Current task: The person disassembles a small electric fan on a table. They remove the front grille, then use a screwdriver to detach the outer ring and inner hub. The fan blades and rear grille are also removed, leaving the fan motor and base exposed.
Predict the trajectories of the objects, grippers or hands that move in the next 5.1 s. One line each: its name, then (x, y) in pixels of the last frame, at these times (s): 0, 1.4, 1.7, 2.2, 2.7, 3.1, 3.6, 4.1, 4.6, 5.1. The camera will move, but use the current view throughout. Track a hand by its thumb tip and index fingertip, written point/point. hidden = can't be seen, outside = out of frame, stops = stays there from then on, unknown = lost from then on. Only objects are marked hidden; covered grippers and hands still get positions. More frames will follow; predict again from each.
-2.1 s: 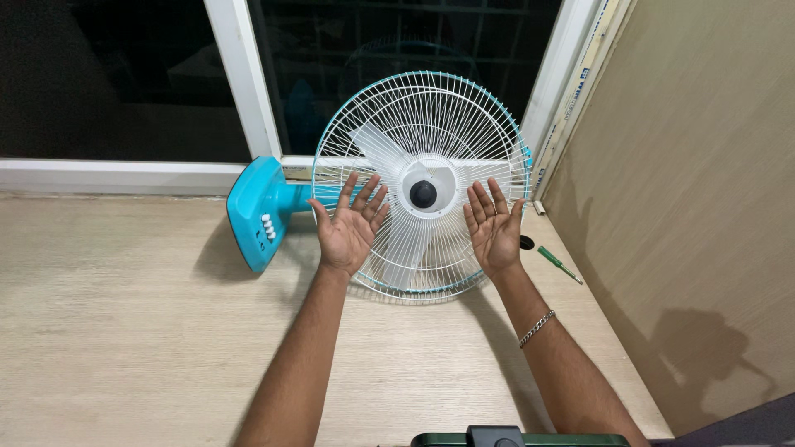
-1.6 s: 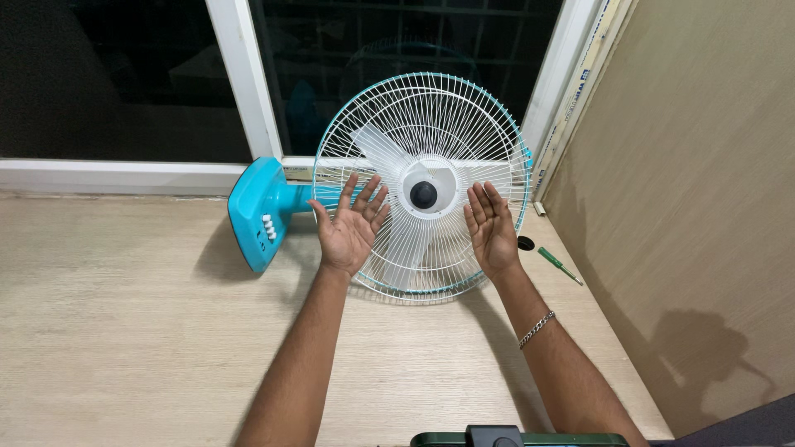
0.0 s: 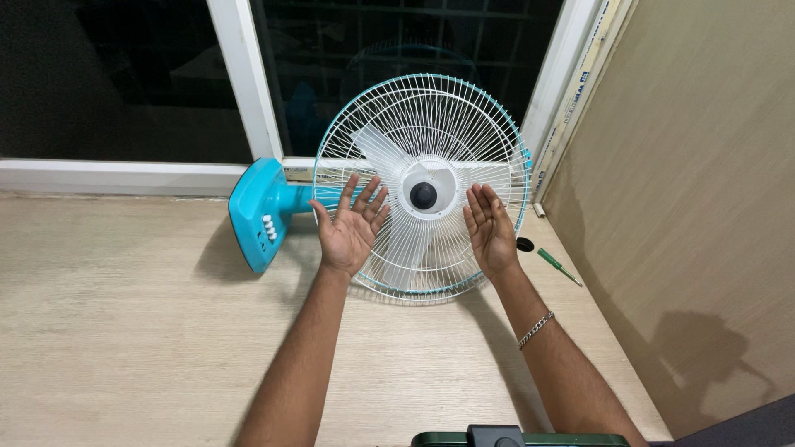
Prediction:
white wire front grille with turquoise rim: (424, 185) (424, 185) (424, 185) (424, 185) (424, 185) (424, 185) (424, 185) (427, 184) (438, 193) (439, 193)
green-handled screwdriver: (558, 264) (558, 264) (558, 264) (558, 264) (558, 264) (558, 264) (558, 264) (558, 264) (553, 264) (590, 206)
right hand: (500, 200)/(484, 187) (498, 201)/(480, 187) (497, 201)/(480, 187) (498, 200)/(480, 187) (498, 200)/(481, 188) (490, 205)/(484, 194) (493, 220)/(508, 209) (505, 222)/(533, 203) (536, 260)/(543, 254) (612, 191)/(609, 186)

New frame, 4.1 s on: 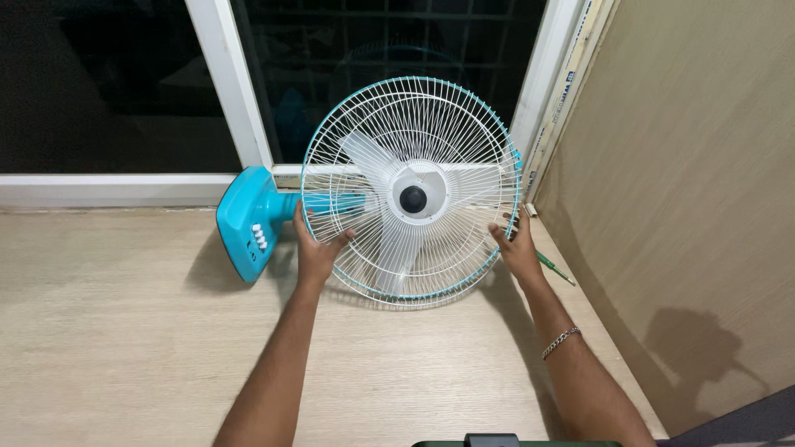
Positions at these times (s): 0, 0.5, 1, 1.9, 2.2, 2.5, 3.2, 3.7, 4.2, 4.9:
white wire front grille with turquoise rim: (412, 189) (424, 197) (426, 197) (427, 196) (426, 195) (427, 194) (423, 197) (422, 206) (420, 206) (420, 213)
turquoise table fan with white blades and rear grille: (389, 202) (381, 202) (383, 201) (383, 200) (384, 200) (381, 200) (385, 204) (382, 211) stops
green-handled screwdriver: (551, 267) (540, 264) (572, 207) (505, 213) (445, 234) (438, 238) (445, 231) (579, 200) (551, 261) (552, 264)
left hand: (354, 234)/(299, 202) (341, 231)/(308, 206) (345, 230)/(311, 209) (347, 232)/(311, 211) (349, 233)/(311, 210) (345, 232)/(311, 207) (352, 251)/(316, 222) (348, 261)/(312, 232) (346, 264)/(308, 237) (292, 232)/(303, 237)
right hand: (492, 224)/(519, 204) (524, 260)/(531, 254) (595, 190)/(592, 186) (527, 207)/(522, 226) (451, 227)/(458, 246) (441, 234)/(450, 252) (462, 222)/(461, 242) (570, 203)/(572, 186) (538, 261)/(540, 255) (544, 204)/(528, 227)

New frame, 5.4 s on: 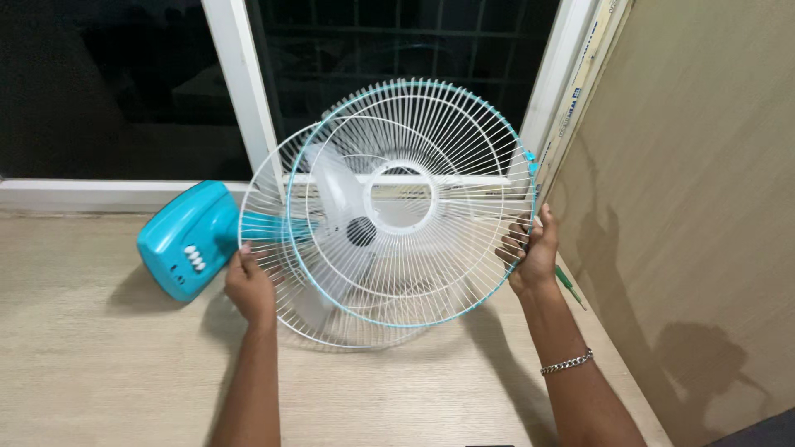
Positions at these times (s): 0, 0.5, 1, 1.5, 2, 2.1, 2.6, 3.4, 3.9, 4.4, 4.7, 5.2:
white wire front grille with turquoise rim: (410, 201) (450, 214) (457, 236) (444, 243) (464, 225) (481, 202) (419, 261) (421, 271) (425, 261) (439, 210) (451, 210) (447, 194)
turquoise table fan with white blades and rear grille: (337, 232) (207, 235) (126, 260) stops
green-handled screwdriver: (568, 284) (568, 284) (568, 284) (568, 284) (568, 284) (568, 284) (568, 284) (554, 282) (555, 268) (533, 281) (538, 277) (530, 278)
left hand: (244, 250)/(252, 244) (104, 268)/(116, 270) (8, 283)/(17, 302) (287, 255)/(269, 235) (415, 299)/(398, 264) (405, 286)/(387, 253) (333, 257)/(349, 256) (332, 268)/(318, 279) (343, 287)/(344, 276) (360, 256)/(356, 242) (371, 251)/(367, 240) (383, 283)/(374, 262)
right hand: (550, 206)/(530, 231) (584, 226)/(568, 243) (576, 243)/(554, 257) (555, 246)/(544, 264) (582, 233)/(560, 246) (588, 229)/(569, 242) (447, 334)/(467, 320) (546, 285)/(554, 271) (547, 268)/(553, 269) (515, 268)/(519, 271) (525, 273)/(524, 270) (520, 267)/(518, 266)

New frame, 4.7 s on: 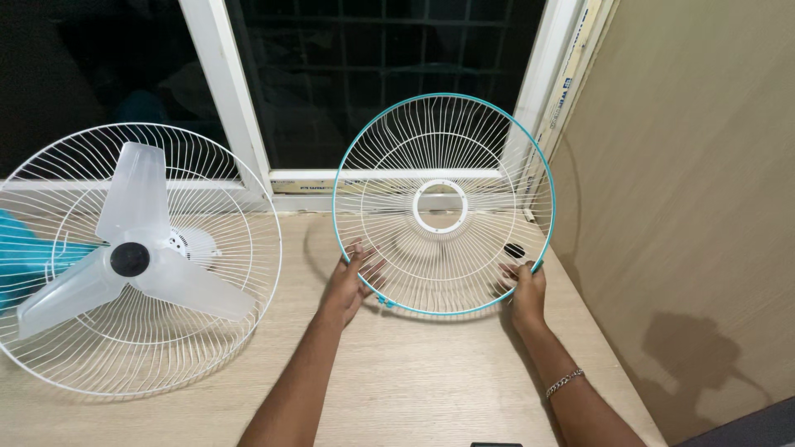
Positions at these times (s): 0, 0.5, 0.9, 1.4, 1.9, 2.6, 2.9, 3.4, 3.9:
white wire front grille with turquoise rim: (442, 205) (438, 188) (412, 170) (390, 169) (366, 158) (378, 156) (372, 156) (379, 155) (373, 157)
green-handled screwdriver: (532, 272) (523, 273) (478, 290) (407, 300) (409, 295) (399, 297) (394, 296) (395, 292) (390, 296)
left hand: (361, 248)/(357, 237) (374, 280)/(365, 259) (376, 278)/(381, 263) (376, 276)/(388, 272) (374, 275)/(380, 262) stops
right hand: (518, 267)/(517, 264) (513, 262)/(511, 261) (498, 261)/(478, 274) (399, 304)/(401, 291) (404, 300)/(414, 284) (399, 303)/(410, 284) (402, 302)/(404, 288) (401, 298)/(410, 289) (394, 308)/(391, 290)

